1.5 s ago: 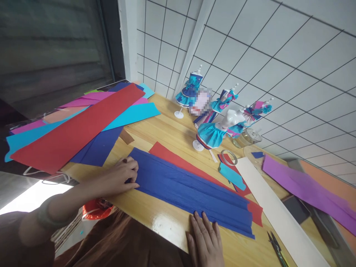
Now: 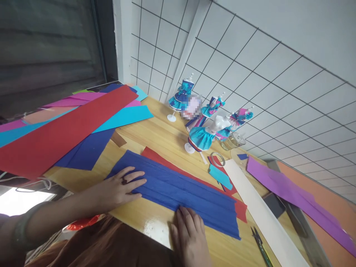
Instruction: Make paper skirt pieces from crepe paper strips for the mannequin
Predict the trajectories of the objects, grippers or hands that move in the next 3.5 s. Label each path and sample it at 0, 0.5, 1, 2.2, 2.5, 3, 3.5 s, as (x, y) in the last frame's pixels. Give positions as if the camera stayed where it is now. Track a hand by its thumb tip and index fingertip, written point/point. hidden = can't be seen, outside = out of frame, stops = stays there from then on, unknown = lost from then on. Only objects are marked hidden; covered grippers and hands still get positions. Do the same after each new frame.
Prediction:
left hand: (130, 194)/(142, 196) (132, 196)/(142, 196) (131, 194)/(142, 195) (104, 190)/(122, 188) (99, 186)/(118, 184) (90, 178)/(111, 179) (114, 199)/(130, 193)
right hand: (173, 224)/(174, 211) (131, 231)/(136, 205) (162, 232)/(169, 213) (132, 222)/(135, 204) stops

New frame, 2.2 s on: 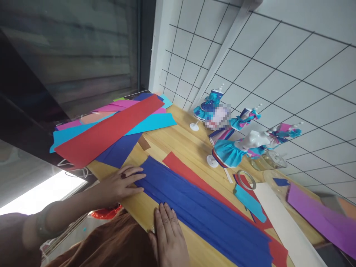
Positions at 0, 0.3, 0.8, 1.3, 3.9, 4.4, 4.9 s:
dark blue crepe paper strip: (197, 212) (198, 212) (198, 211) (202, 211) (196, 202) (199, 204) (202, 206)
left hand: (129, 189)/(144, 190) (125, 184)/(141, 186) (119, 176)/(136, 180) (137, 201)/(152, 197) (203, 234)/(220, 246) outside (244, 266)/(238, 266)
right hand: (152, 229)/(155, 210) (151, 229)/(155, 210) (150, 229)/(154, 209) (152, 232)/(154, 211) outside outside outside

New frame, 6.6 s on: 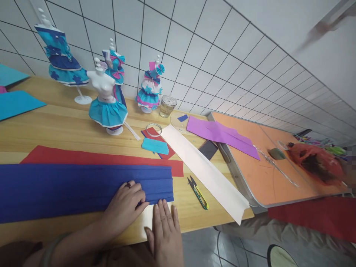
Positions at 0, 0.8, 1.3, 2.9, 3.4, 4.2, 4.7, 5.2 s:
dark blue crepe paper strip: (78, 189) (75, 190) (73, 190) (151, 184) (134, 158) (162, 153) (167, 159) (170, 169)
left hand: (146, 201)/(141, 206) (125, 201)/(139, 201) (75, 225)/(99, 211) (63, 185)/(88, 185) unknown
right hand: (147, 227)/(155, 205) (154, 220)/(160, 204) (165, 209)/(160, 204) (232, 176)/(228, 166) (203, 125)/(197, 125) (196, 131)/(199, 126) (175, 177)/(179, 171) (178, 181)/(180, 172)

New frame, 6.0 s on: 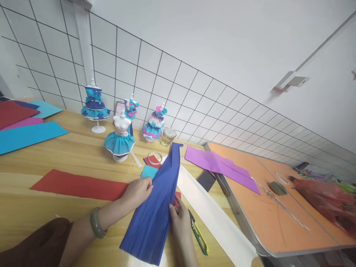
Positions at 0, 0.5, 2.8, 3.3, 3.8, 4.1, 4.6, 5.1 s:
dark blue crepe paper strip: (161, 197) (162, 200) (132, 179) (130, 178) (128, 178) (129, 178) (131, 178) (133, 179)
left hand: (151, 185)/(150, 188) (149, 192)/(147, 195) (133, 195)/(140, 193) unknown
right hand: (170, 202)/(173, 194) (171, 215)/(177, 207) unknown

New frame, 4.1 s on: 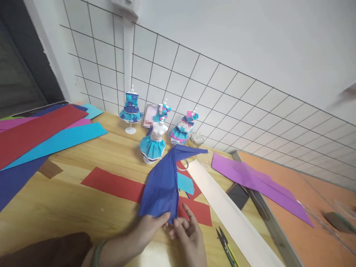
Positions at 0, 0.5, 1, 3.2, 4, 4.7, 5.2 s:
left hand: (171, 212)/(167, 221) (174, 214)/(169, 229) (177, 213)/(168, 235) (174, 213)/(169, 226) (176, 211)/(167, 228) (184, 234)/(179, 253) (176, 208)/(170, 215)
right hand: (180, 218)/(184, 203) (179, 217)/(181, 203) (185, 218)/(186, 204) (175, 210)/(176, 199) (178, 207)/(178, 196) (181, 208)/(182, 197) (176, 210)/(179, 198)

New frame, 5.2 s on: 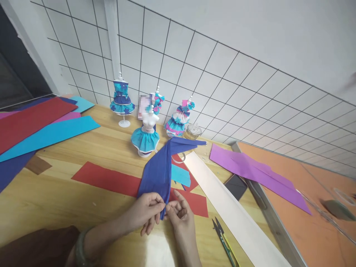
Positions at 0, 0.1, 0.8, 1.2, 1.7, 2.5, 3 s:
dark blue crepe paper strip: (158, 173) (157, 173) (157, 173) (160, 176) (162, 179) (162, 179) (167, 182)
left hand: (168, 202)/(162, 208) (168, 204)/(163, 211) (169, 208)/(163, 212) (175, 231)/(167, 242) (167, 213)/(170, 227) (173, 223)/(169, 229) (167, 214)/(170, 215)
right hand: (168, 204)/(173, 191) (169, 204)/(174, 191) (169, 207)/(174, 194) (174, 206)/(180, 194) (177, 211)/(182, 198) (175, 209)/(179, 199) (183, 215)/(185, 205)

